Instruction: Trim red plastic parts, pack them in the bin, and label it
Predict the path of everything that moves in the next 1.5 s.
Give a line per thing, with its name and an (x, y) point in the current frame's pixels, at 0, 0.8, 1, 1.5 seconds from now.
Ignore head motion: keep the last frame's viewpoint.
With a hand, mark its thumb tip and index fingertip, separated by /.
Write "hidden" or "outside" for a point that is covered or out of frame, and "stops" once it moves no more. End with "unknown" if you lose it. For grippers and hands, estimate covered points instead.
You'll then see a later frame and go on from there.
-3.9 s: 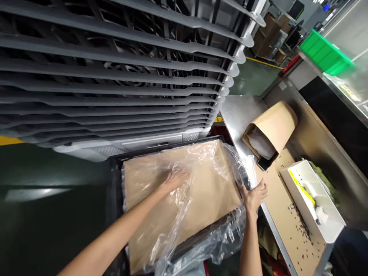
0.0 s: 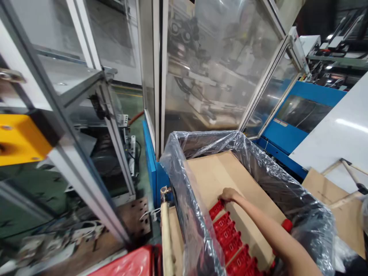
red plastic part: (216, 209) (195, 203) (121, 249) hidden
right hand: (217, 199)/(223, 202) (211, 164)/(206, 169) (134, 183)/(140, 190) unknown

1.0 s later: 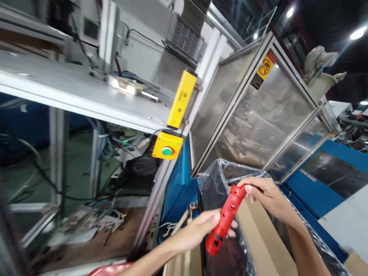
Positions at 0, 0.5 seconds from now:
red plastic part: (226, 219) (79, 214)
left hand: (221, 215)/(235, 223) (69, 199)/(114, 216)
right hand: (243, 185)/(235, 191) (131, 155)/(136, 165)

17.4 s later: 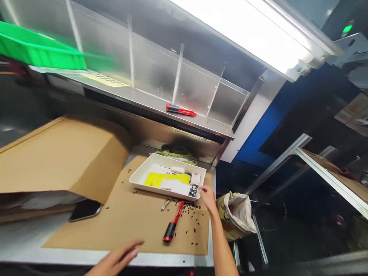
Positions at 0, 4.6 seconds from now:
white plastic tray: (168, 177) (158, 182)
olive green pouch: (177, 155) (170, 155)
left hand: (143, 239)/(148, 233) (154, 156)/(159, 152)
right hand: (199, 191)/(196, 190) (173, 162)/(169, 163)

